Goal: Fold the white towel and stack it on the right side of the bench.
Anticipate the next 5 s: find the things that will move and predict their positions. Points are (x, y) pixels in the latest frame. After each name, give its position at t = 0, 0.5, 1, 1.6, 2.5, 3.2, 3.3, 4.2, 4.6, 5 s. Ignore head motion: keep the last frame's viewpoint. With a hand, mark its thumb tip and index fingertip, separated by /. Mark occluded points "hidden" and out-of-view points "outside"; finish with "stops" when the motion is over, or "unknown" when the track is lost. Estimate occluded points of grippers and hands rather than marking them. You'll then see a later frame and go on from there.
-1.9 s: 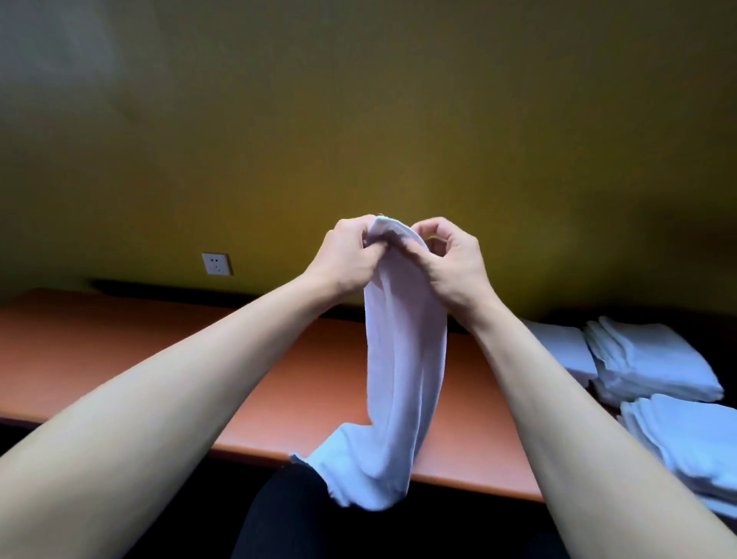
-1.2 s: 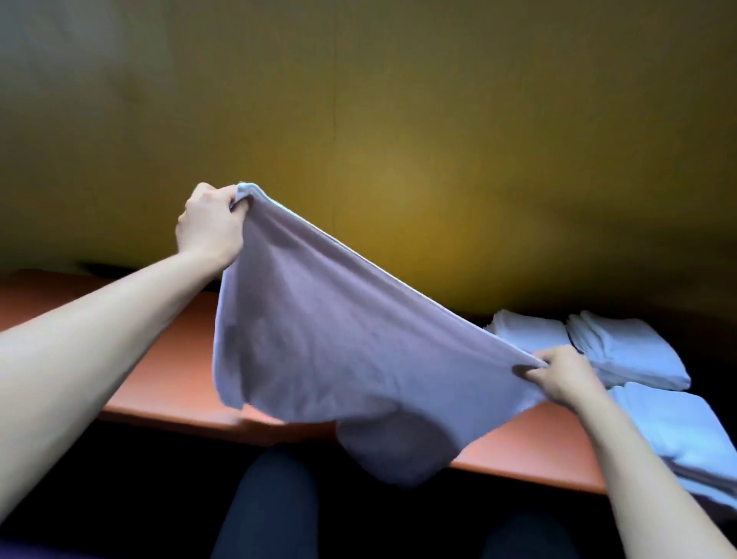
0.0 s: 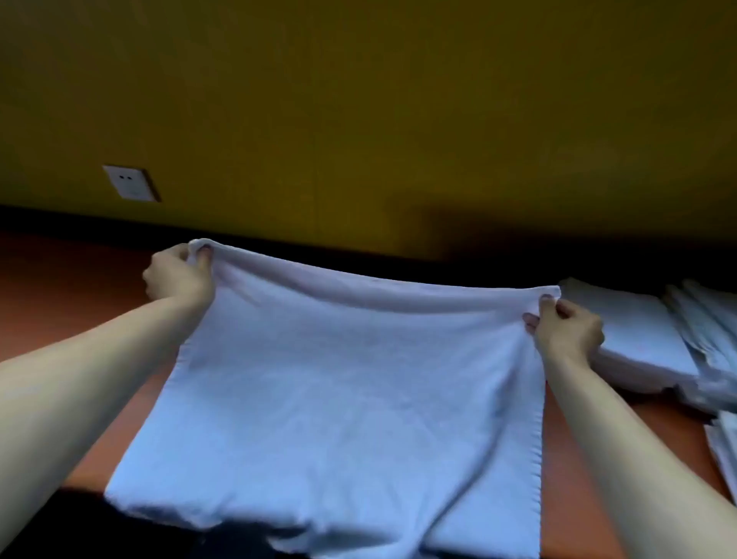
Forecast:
white towel: (351, 409) (349, 399) (345, 390) (352, 395) (412, 403) (322, 426) (318, 427) (340, 420) (326, 465) (338, 547)
left hand: (202, 249)/(205, 259) (273, 271)/(236, 254) (445, 455)/(449, 416) (508, 520)/(518, 523) (564, 541)/(537, 532) (227, 511)/(217, 544) (229, 502)/(223, 531) (231, 502)/(229, 520) outside outside
right hand: (546, 298)/(534, 317) (482, 296)/(502, 284) (467, 326)/(474, 303) (481, 311)/(504, 310) (539, 249)/(537, 249) (318, 247)/(311, 261) (307, 256)/(296, 268) (422, 527)/(433, 540) outside/(475, 545) outside

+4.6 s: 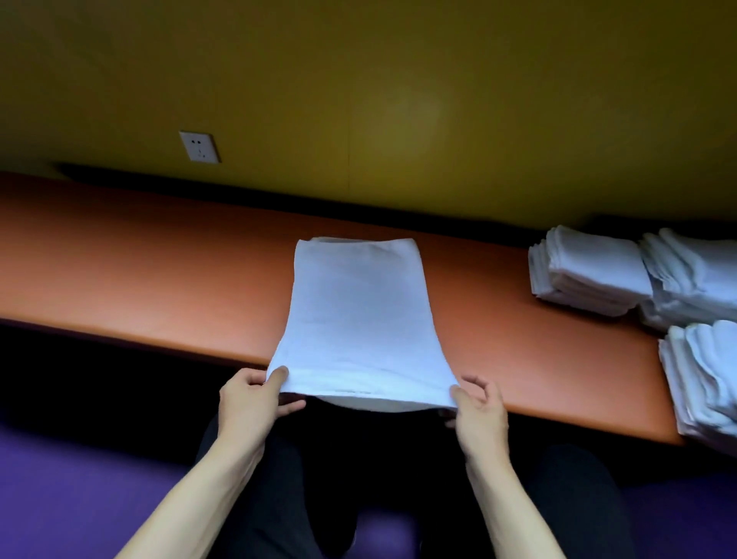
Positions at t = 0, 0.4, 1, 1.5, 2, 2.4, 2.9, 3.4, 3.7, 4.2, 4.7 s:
white towel: (360, 323) (370, 348) (374, 318) (368, 314) (374, 309) (363, 305) (326, 294) (333, 312) (387, 333) (503, 341) (611, 318)
left hand: (284, 370)/(278, 384) (295, 389)/(295, 381) (298, 279)/(290, 303) (302, 258)/(295, 268) (376, 319)/(377, 292) (334, 330)/(323, 301) (274, 307)/(279, 309) (320, 330)/(308, 321) (372, 341)/(368, 330) (488, 345)/(480, 318) (605, 338)/(571, 302)
right hand: (455, 390)/(459, 380) (483, 387)/(484, 385) (449, 280)/(444, 285) (422, 265)/(423, 272) (427, 314)/(437, 328) (407, 297)/(401, 293) (296, 313)/(297, 314) (352, 312)/(357, 316) (406, 340)/(406, 339) (526, 319)/(519, 315) (634, 288)/(637, 284)

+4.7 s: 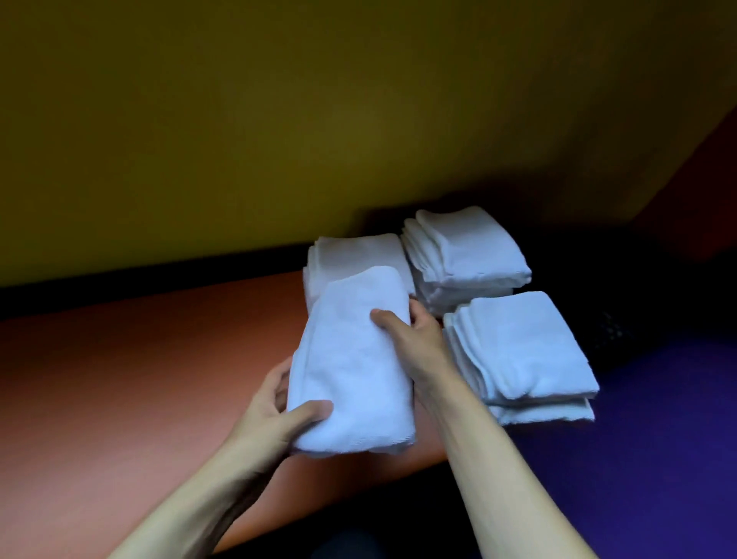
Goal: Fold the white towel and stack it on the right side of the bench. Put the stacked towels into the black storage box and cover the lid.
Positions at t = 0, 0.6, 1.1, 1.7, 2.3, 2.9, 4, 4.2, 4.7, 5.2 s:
white towel: (355, 363) (532, 361) (530, 337) (522, 339) (509, 348) (516, 396) (718, 261) (704, 264) (679, 253) (623, 285)
stack of folded white towels: (524, 360) (524, 360) (524, 360) (524, 360) (522, 350) (538, 393) (732, 255) (714, 262) (685, 260) (625, 295)
left hand: (332, 415)/(312, 355) (535, 397)/(511, 353) (552, 403)/(517, 339) (534, 367)/(525, 333) (540, 359)/(520, 329) (541, 377)/(545, 356) outside outside outside/(708, 217) (652, 279)/(636, 263)
right hand: (371, 313)/(378, 303) (546, 321)/(563, 294) (571, 333)/(582, 295) (564, 344)/(556, 324) (546, 347)/(536, 322) (573, 381)/(569, 357) outside outside (726, 230)/(712, 222) (653, 272)/(648, 263)

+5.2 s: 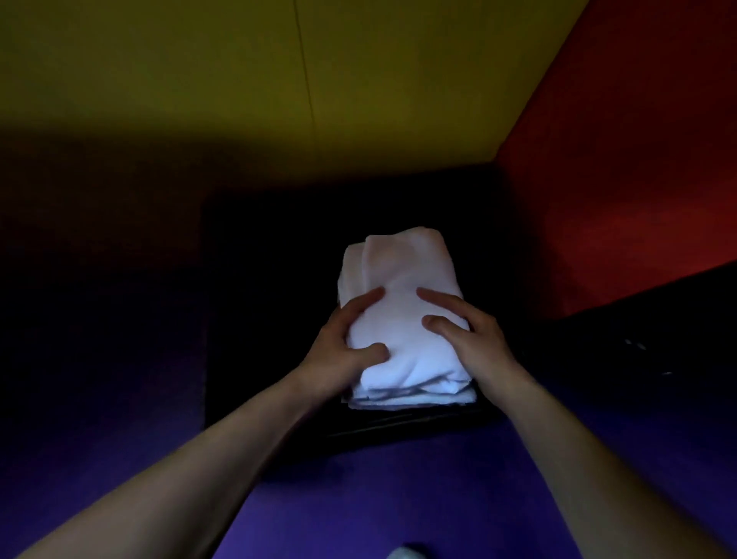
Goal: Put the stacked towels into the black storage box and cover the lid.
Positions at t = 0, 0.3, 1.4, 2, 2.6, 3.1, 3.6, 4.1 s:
white towel: (405, 311) (412, 294) (431, 313) stops
stack of folded white towels: (405, 332) (413, 311) (438, 326) stops
left hand: (388, 348)/(386, 288) (409, 330)/(398, 286) unknown
right hand: (425, 318)/(419, 291) (431, 302)/(424, 278) (10, 197)/outside unknown

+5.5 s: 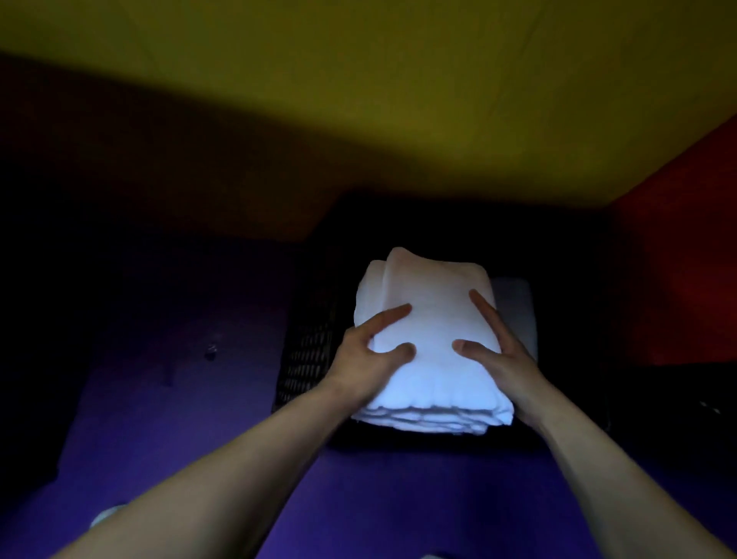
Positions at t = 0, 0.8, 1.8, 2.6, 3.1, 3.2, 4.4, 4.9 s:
stack of folded white towels: (428, 343) (406, 323) (414, 346) stops
stack of small folded white towels: outside outside outside outside outside outside outside (261, 398)
left hand: (411, 349)/(414, 310) (394, 328)/(374, 301) outside outside outside outside outside (270, 454)/(248, 365)
right hand: (453, 341)/(472, 288) (415, 332)/(427, 300) outside outside outside outside outside (312, 445)/(355, 306)

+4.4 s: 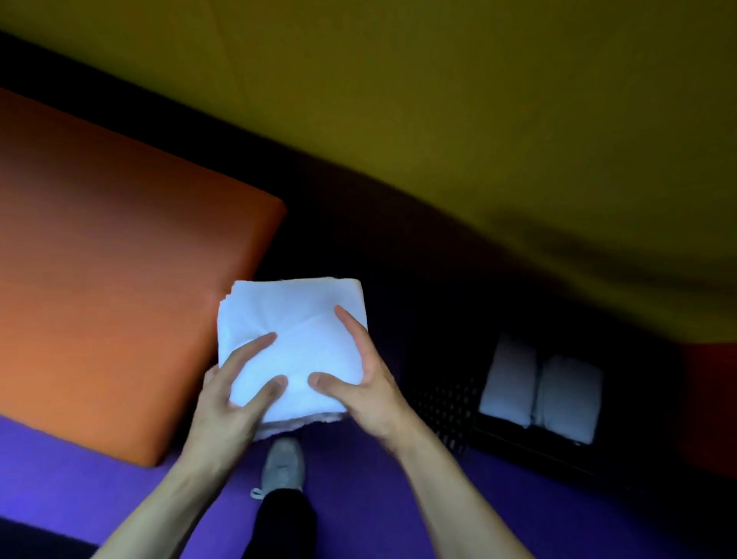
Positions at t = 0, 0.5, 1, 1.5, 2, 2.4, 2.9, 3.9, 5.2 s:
stack of small folded white towels: (294, 349) (564, 457) (579, 416) (538, 394) (541, 408) (541, 408) hidden hidden hidden
dark woven box lid: (443, 403) (443, 403) (443, 403) (443, 403) (472, 386) (482, 405) (554, 435) (579, 430) (601, 424)
left hand: (282, 384)/(278, 337) (536, 471)/(536, 432) (561, 424)/(565, 393) (507, 408)/(512, 381) (475, 416)/(465, 392) (460, 439)/(474, 411) (466, 466)/(511, 453) (515, 456)/(510, 405) (510, 406)/(507, 382)
right hand: (313, 378)/(338, 310) (559, 474)/(583, 419) (571, 418)/(602, 390) (529, 400)/(546, 377) (539, 416)/(548, 393) (529, 418)/(530, 400) (627, 436)/(633, 435) (642, 479)/(648, 476) (663, 485)/(658, 476)

